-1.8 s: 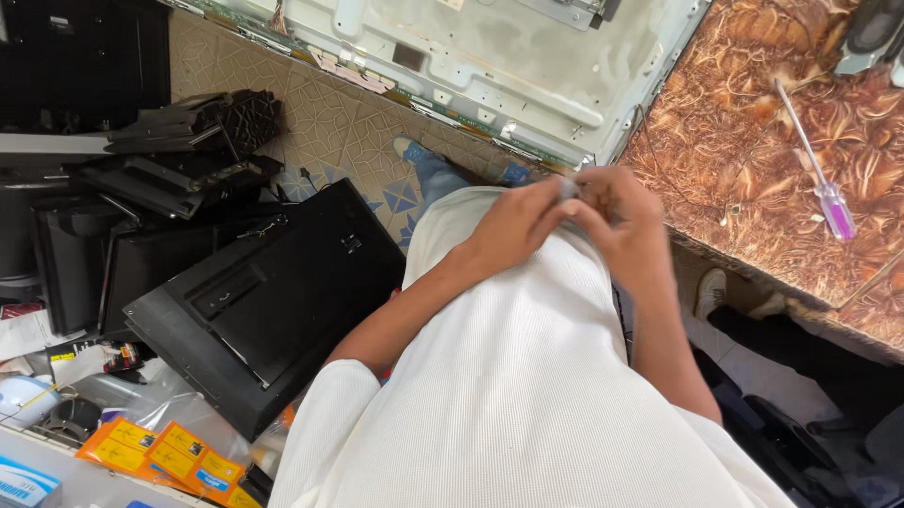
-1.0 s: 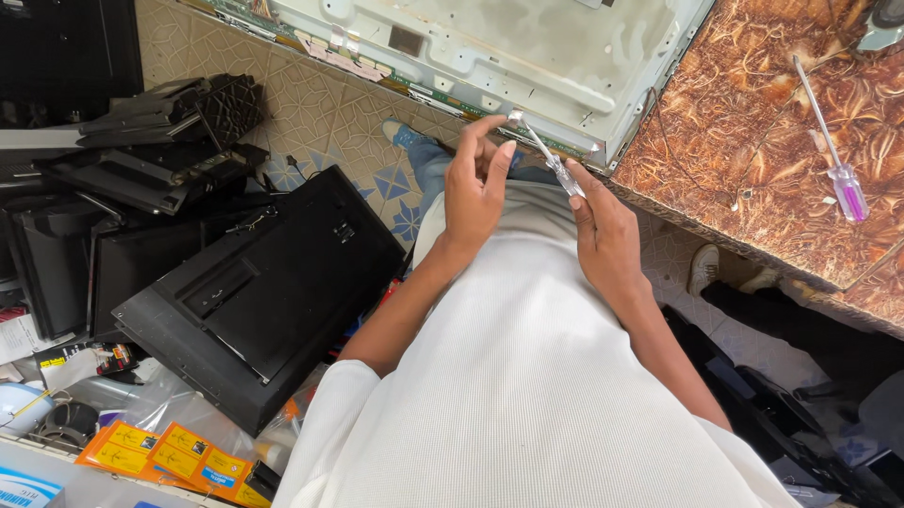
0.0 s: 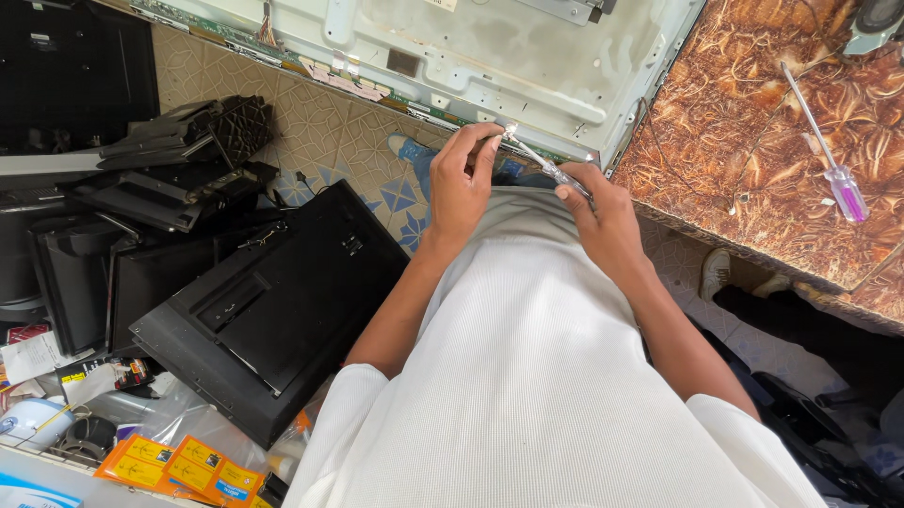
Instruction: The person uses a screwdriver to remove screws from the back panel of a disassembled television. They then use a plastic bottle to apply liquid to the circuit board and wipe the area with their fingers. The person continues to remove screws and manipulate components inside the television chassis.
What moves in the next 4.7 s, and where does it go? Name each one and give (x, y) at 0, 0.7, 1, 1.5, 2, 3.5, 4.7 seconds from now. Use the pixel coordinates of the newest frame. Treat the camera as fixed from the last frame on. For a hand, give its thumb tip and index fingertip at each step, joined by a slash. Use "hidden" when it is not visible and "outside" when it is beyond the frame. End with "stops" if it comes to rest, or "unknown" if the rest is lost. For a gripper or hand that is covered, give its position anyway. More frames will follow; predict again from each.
clear-handled tester screwdriver: (551, 169) (547, 158) (559, 172) (545, 162) (547, 162) (638, 185) (646, 187)
left hand: (492, 134)/(502, 127) (488, 136)/(499, 127) (495, 144)/(503, 132) (488, 140)/(503, 133) (490, 144)/(501, 133) (505, 153)/(503, 133) (549, 158)/(533, 146)
right hand: (561, 191)/(558, 171) (548, 176)/(546, 157) (566, 193)/(565, 171) (553, 180)/(547, 157) (567, 168)/(547, 164) (639, 194)/(639, 178) (655, 197)/(649, 180)

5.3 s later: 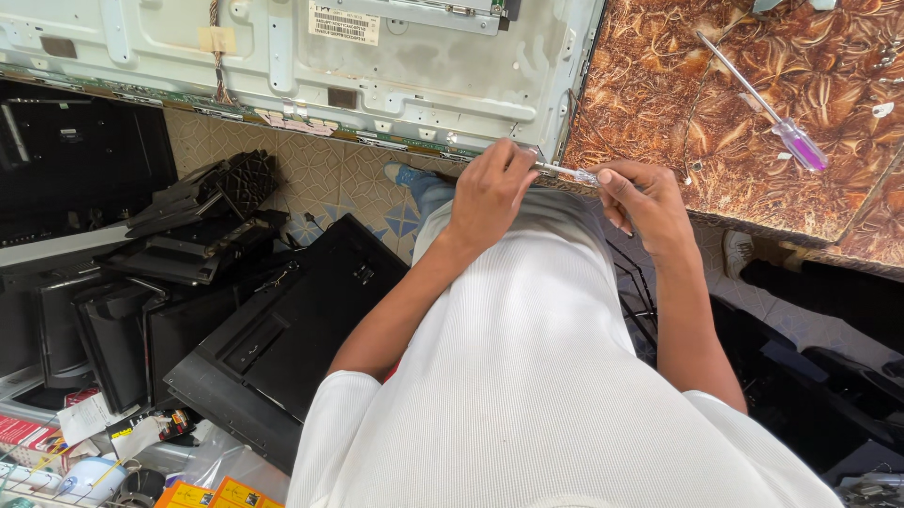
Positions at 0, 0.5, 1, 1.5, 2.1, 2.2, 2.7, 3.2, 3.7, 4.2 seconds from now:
clear-handled tester screwdriver: (582, 176) (617, 168) (630, 175) (635, 172) (615, 180) (610, 181) (564, 173) (563, 172) (586, 173) (583, 171)
left hand: (534, 172)/(531, 159) (536, 157)/(532, 163) (527, 165)/(530, 158) (522, 158)/(519, 161) (504, 136)/(487, 135) (487, 154)/(479, 144) (477, 161)/(475, 151) (473, 162)/(473, 150) (475, 164)/(470, 153) (478, 167)/(473, 155)
right hand: (606, 174)/(589, 173) (638, 165)/(620, 161) (649, 173)/(633, 167) (654, 170)/(638, 166) (635, 181)/(620, 186) (628, 182)/(615, 174) (574, 175)/(565, 159) (571, 180)/(563, 161) (595, 179)/(590, 159) (592, 179)/(584, 162)

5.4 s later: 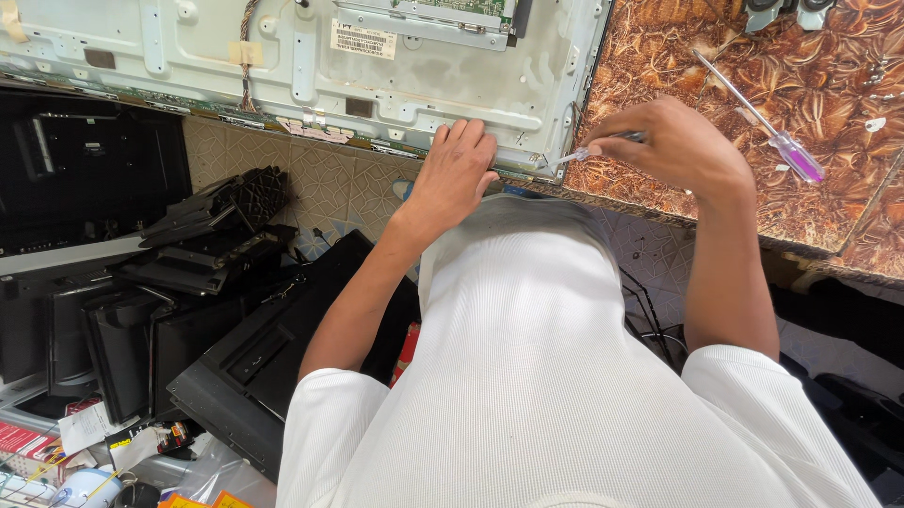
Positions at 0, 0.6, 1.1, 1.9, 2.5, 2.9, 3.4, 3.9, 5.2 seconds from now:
clear-handled tester screwdriver: (588, 151) (556, 158) (487, 137) (399, 127) (392, 122) (399, 128) (379, 142) (378, 155) (371, 136)
left hand: (494, 175)/(481, 165) (473, 177)/(485, 169) (476, 172)/(480, 167) (428, 157)/(428, 151) (420, 155)/(424, 152) (390, 176)/(395, 165) (328, 144)/(311, 127) (330, 143)/(318, 141) (374, 165)/(360, 141)
right hand: (590, 148)/(586, 140) (564, 161)/(558, 149) (487, 138)/(495, 132) (390, 125)/(408, 112) (385, 114)/(396, 109) (401, 118)/(407, 116) (374, 143)/(374, 136) (371, 148)/(373, 144) (371, 135)/(370, 131)

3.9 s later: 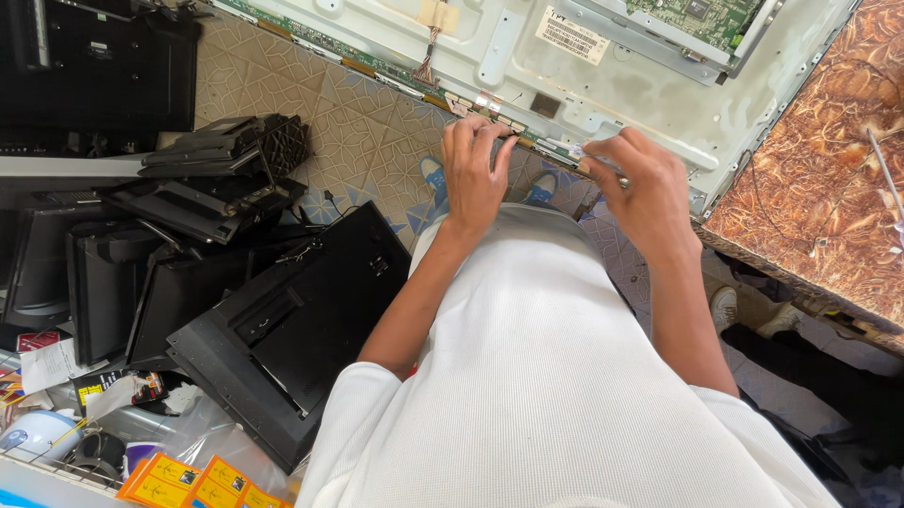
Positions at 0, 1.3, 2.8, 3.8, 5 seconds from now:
clear-handled tester screwdriver: (590, 165) (597, 146) (464, 181) (542, 138) (521, 146)
left hand: (516, 135)/(507, 131) (552, 168)/(549, 141) (460, 187)/(455, 183) (457, 121)/(472, 88) (469, 116)/(475, 97)
right hand: (586, 156)/(587, 153) (598, 145)/(598, 140) (456, 188)/(468, 179) (549, 147)/(550, 133) (522, 162)/(529, 145)

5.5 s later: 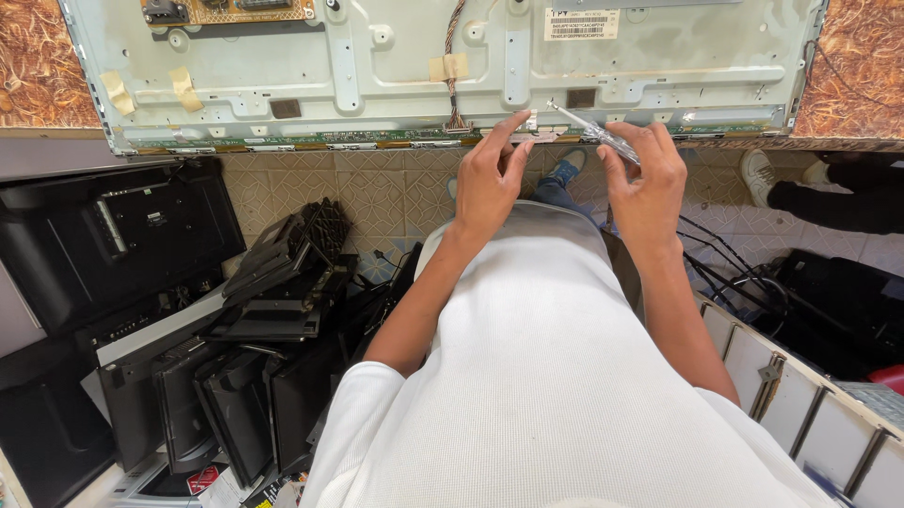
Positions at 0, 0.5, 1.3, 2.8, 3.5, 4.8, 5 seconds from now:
left hand: (527, 144)/(526, 114) (535, 118)/(533, 115) (521, 116)/(530, 110) (519, 110)/(519, 104) (512, 108)/(512, 106) (509, 103)/(509, 103) (509, 100)/(508, 103)
right hand: (602, 145)/(605, 123) (611, 149)/(614, 134) (615, 150)/(618, 135) (593, 149)/(588, 131) (592, 150)/(583, 138) (599, 144)/(595, 128) (594, 144)/(588, 124)

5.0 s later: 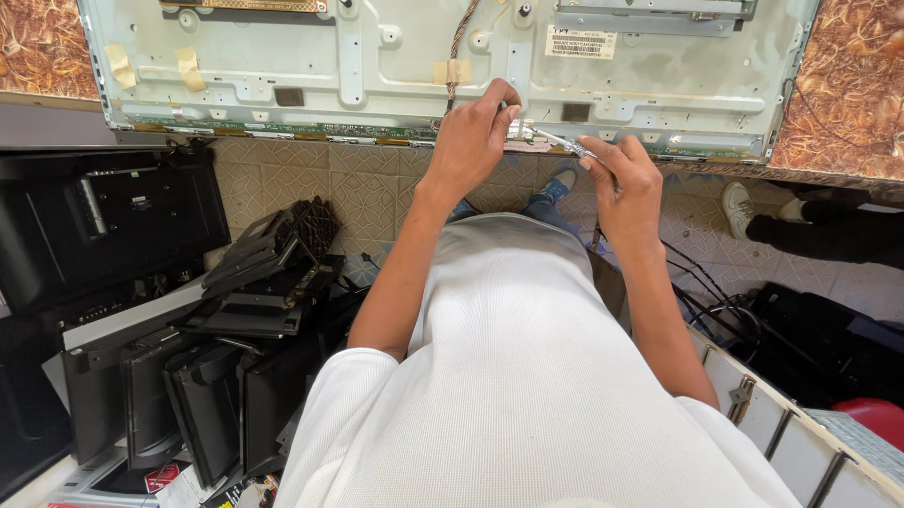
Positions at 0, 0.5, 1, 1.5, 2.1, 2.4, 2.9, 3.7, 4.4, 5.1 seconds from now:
clear-handled tester screwdriver: (575, 147) (572, 149) (590, 135) (589, 147) (579, 151) (578, 150) (578, 116) (568, 94) (567, 79) (566, 78)
left hand: (510, 107)/(509, 110) (510, 109)/(510, 112) (515, 119)/(515, 119) (518, 140)/(523, 128) (520, 137)/(521, 128) (518, 135)/(520, 127) (516, 134)/(514, 126) stops
right hand: (589, 156)/(584, 136) (584, 157)/(579, 147) (602, 149)/(595, 130) (601, 155)/(595, 140) (590, 161)/(583, 146) (591, 159)/(583, 142) (571, 109)/(576, 103) (568, 72)/(563, 75) (569, 46)/(571, 56) (567, 49)/(568, 57)

